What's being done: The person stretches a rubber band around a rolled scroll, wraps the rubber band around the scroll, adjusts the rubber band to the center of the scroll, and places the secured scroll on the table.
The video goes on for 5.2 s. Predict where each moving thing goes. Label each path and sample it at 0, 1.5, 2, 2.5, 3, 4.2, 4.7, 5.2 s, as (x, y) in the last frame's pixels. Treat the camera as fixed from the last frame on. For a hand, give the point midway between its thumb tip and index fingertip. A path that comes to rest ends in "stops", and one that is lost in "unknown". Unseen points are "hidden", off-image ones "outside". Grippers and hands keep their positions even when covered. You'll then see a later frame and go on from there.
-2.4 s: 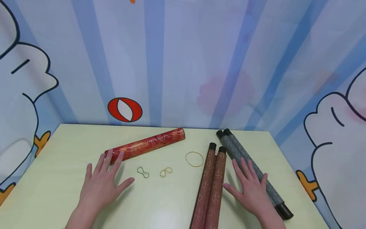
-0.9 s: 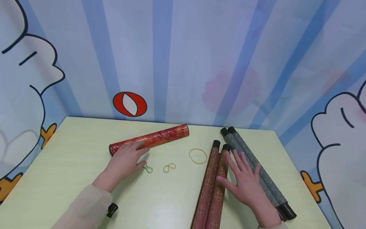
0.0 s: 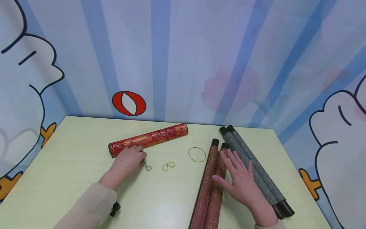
green rubber band: (146, 166) (172, 158) (177, 154) (182, 150) (182, 152) (184, 150) (191, 144) (191, 143)
left hand: (146, 158) (171, 150) (173, 148) (178, 146) (180, 146) (183, 151) (191, 155) (188, 153)
right hand: (214, 159) (177, 155) (180, 152) (184, 149) (183, 151) (189, 142) (195, 128) (194, 137)

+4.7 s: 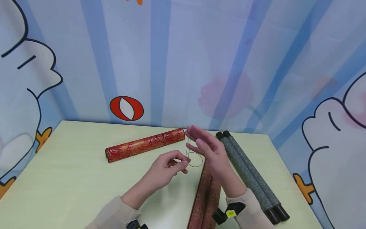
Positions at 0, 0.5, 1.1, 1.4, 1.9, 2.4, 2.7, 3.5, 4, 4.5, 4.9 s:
red patterned paper scroll: (146, 145) (146, 145) (146, 145) (146, 145) (146, 145) (145, 144) (145, 144) (145, 145) (145, 148) (138, 145) (139, 141)
green rubber band: (188, 148) (188, 147) (188, 145) (190, 146) (195, 145) (198, 150) (199, 152) (200, 155) stops
left hand: (188, 159) (185, 157) (186, 158) (186, 156) (172, 148) (154, 135) (150, 136) (152, 142) (153, 145) (148, 143) (147, 140)
right hand: (193, 132) (191, 141) (183, 134) (182, 137) (186, 138) (189, 144) (191, 146) (192, 149) stops

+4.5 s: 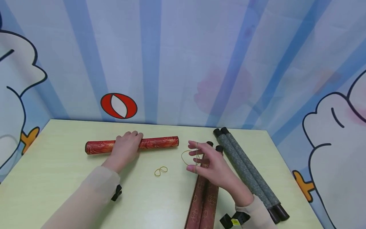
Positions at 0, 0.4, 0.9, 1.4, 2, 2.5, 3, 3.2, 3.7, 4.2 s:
red patterned paper scroll: (132, 145) (133, 141) (138, 138) (140, 140) (144, 144) (146, 144) (146, 145) (146, 146) (146, 147) (147, 150)
green rubber band: (197, 158) (199, 156) (205, 148) (207, 147) (207, 146) (207, 146) (207, 147) (206, 146) (202, 148) (201, 146)
left hand: (142, 142) (141, 139) (146, 135) (150, 134) (154, 137) (155, 139) (155, 139) (155, 140) (154, 141) (155, 145)
right hand: (187, 152) (190, 150) (196, 143) (197, 142) (197, 141) (198, 141) (196, 142) (196, 141) (192, 143) (191, 142)

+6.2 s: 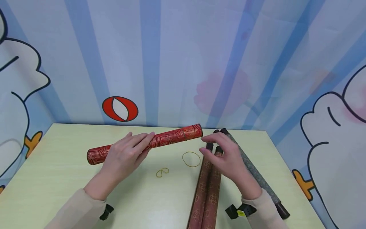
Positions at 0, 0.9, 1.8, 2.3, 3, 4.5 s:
green rubber band: (182, 134) (184, 146) (188, 144) (188, 143) (191, 141) (183, 140)
right hand: (200, 143) (189, 143) (188, 143) (189, 142) (192, 140) (183, 150)

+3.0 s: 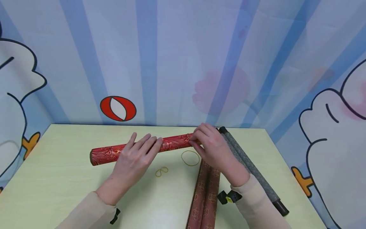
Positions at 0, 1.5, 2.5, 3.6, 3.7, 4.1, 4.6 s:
red patterned paper scroll: (148, 148) (145, 142) (145, 138) (140, 141) (140, 141) (139, 144) (138, 148)
green rubber band: (189, 140) (181, 140) (184, 139) (179, 146) (179, 146) (180, 145) (182, 144)
left hand: (158, 141) (155, 137) (153, 133) (149, 135) (149, 136) (149, 139) (150, 142)
right hand: (190, 139) (182, 150) (179, 145) (185, 141) stops

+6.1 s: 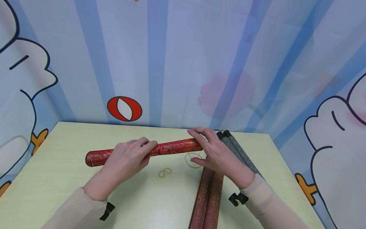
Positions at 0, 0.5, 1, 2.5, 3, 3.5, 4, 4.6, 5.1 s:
red patterned paper scroll: (144, 151) (144, 154) (146, 156) (145, 149) (146, 147) (148, 148) (150, 144) stops
left hand: (154, 148) (155, 151) (155, 153) (154, 146) (157, 143) (156, 142) (152, 137) stops
right hand: (189, 144) (188, 147) (186, 150) (192, 148) (190, 146) (192, 144) (194, 143) (191, 142) (191, 141)

